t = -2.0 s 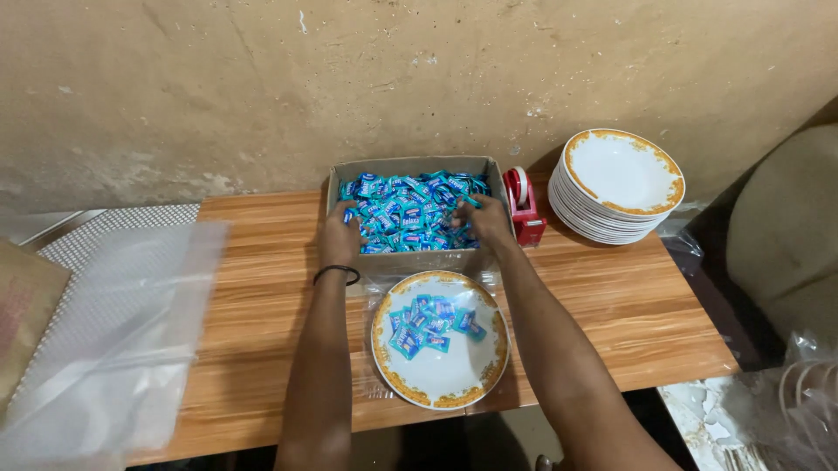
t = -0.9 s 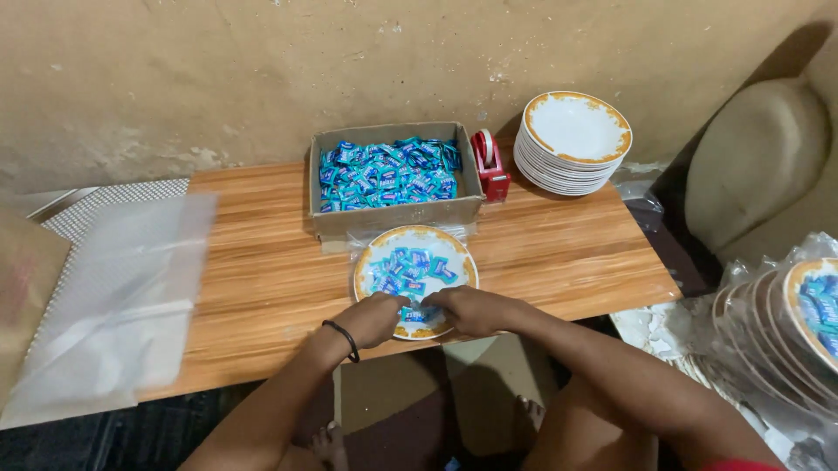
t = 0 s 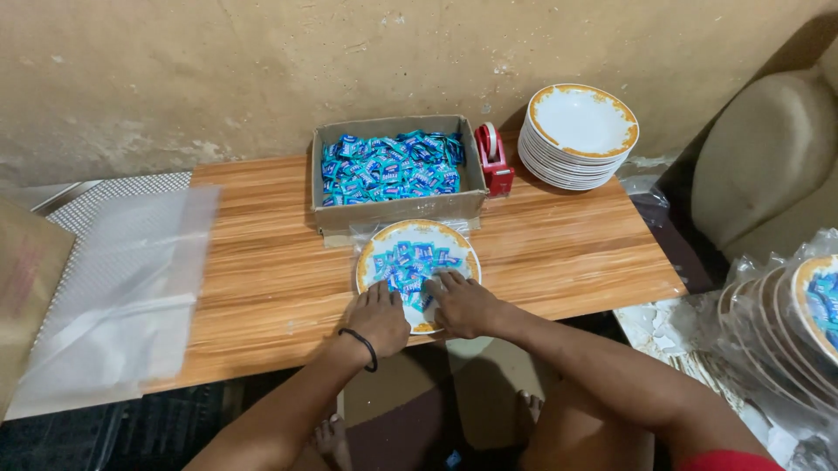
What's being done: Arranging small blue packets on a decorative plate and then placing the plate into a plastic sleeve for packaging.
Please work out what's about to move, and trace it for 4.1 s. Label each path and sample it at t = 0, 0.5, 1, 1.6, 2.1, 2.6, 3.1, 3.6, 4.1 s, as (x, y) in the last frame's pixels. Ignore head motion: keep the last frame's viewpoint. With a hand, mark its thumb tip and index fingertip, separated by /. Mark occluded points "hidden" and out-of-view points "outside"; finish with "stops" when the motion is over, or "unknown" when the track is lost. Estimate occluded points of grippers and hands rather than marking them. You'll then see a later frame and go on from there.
left hand: (403, 321)/(392, 296) (395, 324)/(389, 288) (416, 332)/(414, 319) (421, 311)/(408, 285) (423, 300)/(410, 277) (397, 272)/(393, 278) (369, 197)/(350, 180) (380, 180)/(378, 168) (339, 172)/(346, 165)
right hand: (427, 327)/(422, 287) (430, 325)/(417, 289) (423, 314)/(410, 286) (439, 339)/(450, 323) (440, 312)/(444, 303) (452, 230)/(443, 241) (422, 193)/(429, 159) (408, 173)/(402, 162) (430, 158)/(427, 152)

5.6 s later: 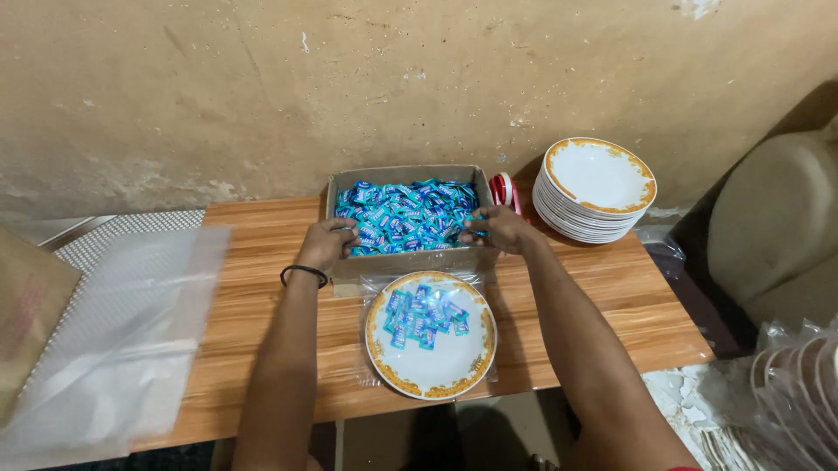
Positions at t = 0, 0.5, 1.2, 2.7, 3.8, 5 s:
bunch of blue packets: (351, 239) (386, 340) (429, 372) hidden hidden hidden
bunch of blue packets: (474, 229) (462, 318) (447, 363) hidden hidden hidden
left hand: (354, 234)/(353, 222) (388, 340)/(398, 316) (409, 378)/(416, 373) (419, 379)/(412, 345) (429, 363)/(416, 334) (399, 232)/(360, 231)
right hand: (468, 227)/(469, 221) (466, 324)/(453, 321) (472, 365)/(450, 365) (446, 386)/(446, 351) (439, 361)/(443, 352) (421, 228)/(450, 221)

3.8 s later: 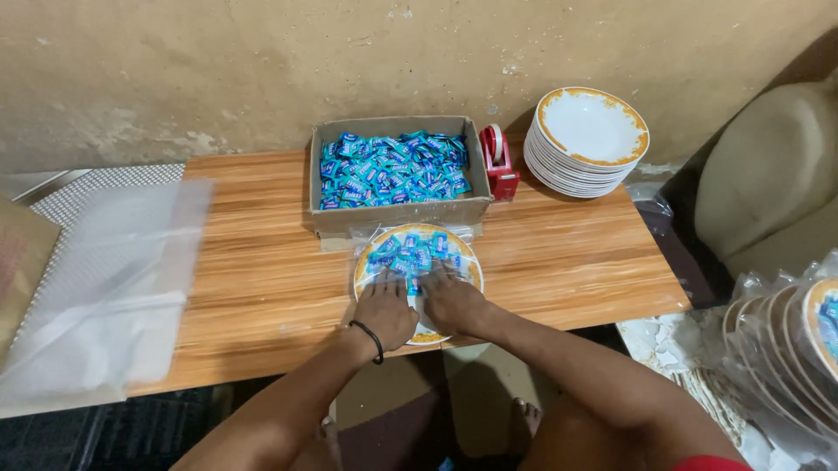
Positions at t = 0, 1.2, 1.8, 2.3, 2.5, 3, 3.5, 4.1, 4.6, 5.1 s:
bunch of blue packets: hidden hidden hidden hidden (346, 164) (334, 172) (348, 173) (371, 194) (396, 304) (409, 299)
bunch of blue packets: hidden hidden hidden hidden (431, 171) (446, 167) (464, 168) (464, 205) (441, 291) (437, 302)
left hand: (413, 309)/(401, 282) (384, 180)/(345, 180) (355, 169)/(367, 158) (347, 159)/(346, 149) (344, 151)/(340, 145) (332, 160)/(326, 146) (349, 165)/(341, 154) (372, 194)/(375, 193) (390, 297)/(398, 298) (394, 304)/(413, 293)
right hand: (422, 306)/(427, 298) (407, 177)/(437, 171) (415, 170)/(413, 161) (429, 164)/(430, 163) (427, 168)/(430, 166) (446, 164)/(440, 159) (460, 177)/(451, 160) (468, 209)/(462, 202) (449, 298)/(436, 291) (451, 308)/(439, 303)

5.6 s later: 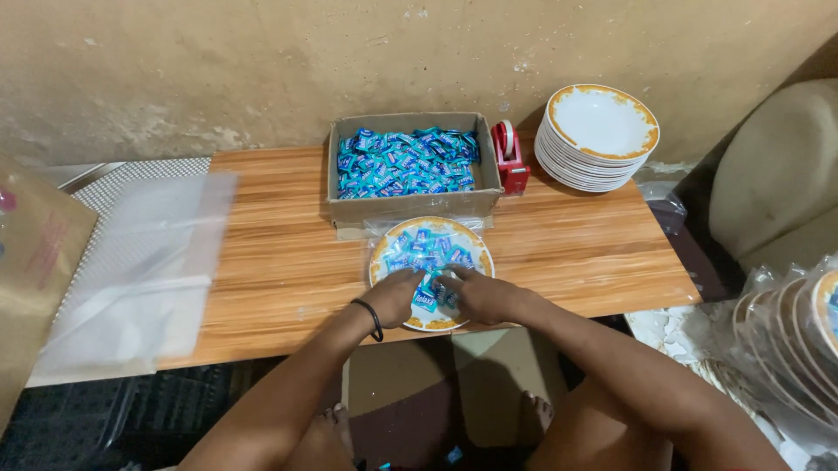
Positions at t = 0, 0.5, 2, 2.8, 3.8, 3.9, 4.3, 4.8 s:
bunch of blue packets: hidden hidden hidden (363, 164) (353, 170) (346, 177) (367, 255) (407, 312)
bunch of blue packets: hidden hidden hidden (440, 170) (456, 162) (461, 168) (465, 257) (452, 293)
left hand: (399, 301)/(423, 271) (434, 325)/(425, 302) (394, 198)/(375, 167) (369, 160)/(365, 160) (360, 161)/(359, 154) (351, 169)/(352, 160) (381, 246)/(388, 234) (413, 312)/(422, 305)
right hand: (462, 305)/(452, 296) (447, 318)/(439, 315) (431, 193)/(427, 172) (434, 167)/(430, 168) (451, 163)/(446, 161) (458, 173)/(454, 171) (474, 257)/(467, 259) (470, 298)/(463, 292)

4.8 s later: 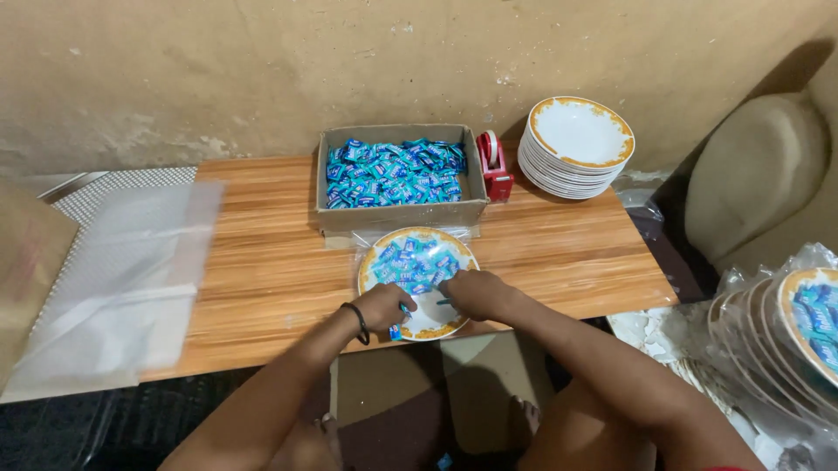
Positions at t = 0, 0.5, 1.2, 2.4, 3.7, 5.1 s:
left hand: (405, 319)/(414, 311) (403, 308)/(418, 281) (433, 336)/(419, 311) (356, 189)/(364, 189) (366, 168)/(358, 163) (366, 181)/(365, 177)
right hand: (461, 303)/(455, 298) (452, 328)/(434, 308) (443, 332)/(430, 301) (450, 189)/(444, 184) (426, 171)/(423, 161) (428, 178)/(434, 174)

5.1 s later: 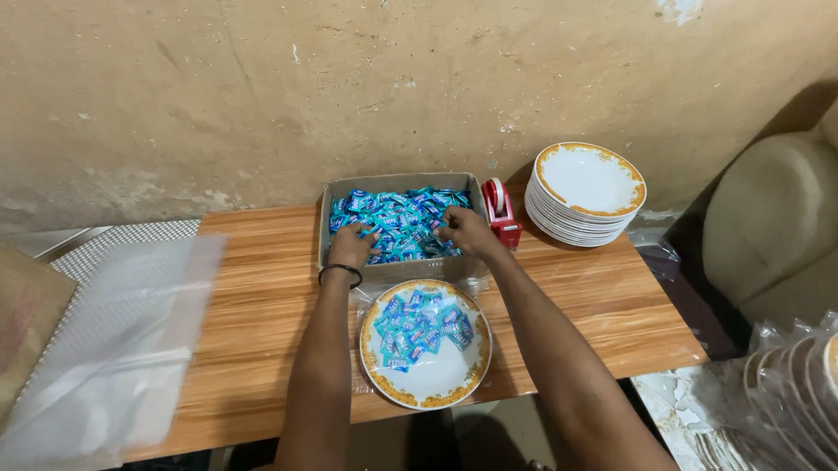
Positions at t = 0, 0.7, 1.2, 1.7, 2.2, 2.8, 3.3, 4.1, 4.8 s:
bunch of blue packets: (369, 235) (387, 293) (400, 360) (426, 389) (428, 390) (431, 377) hidden hidden hidden
bunch of blue packets: (443, 230) (458, 293) (459, 353) (447, 371) (450, 368) (446, 362) hidden hidden hidden
left hand: (376, 237)/(374, 232) (390, 299)/(384, 295) (401, 364)/(401, 355) (431, 388)/(408, 389) (434, 386)/(422, 372) (409, 395)/(410, 358) (427, 418)/(420, 376) (362, 291)/(364, 288) (379, 289)/(380, 246)
right hand: (439, 232)/(445, 228) (463, 309)/(471, 292) (464, 375)/(477, 361) (462, 395)/(465, 387) (469, 375)/(450, 359) (453, 413)/(453, 372) (443, 402)/(444, 387) (460, 285)/(456, 286) (411, 255)/(411, 237)

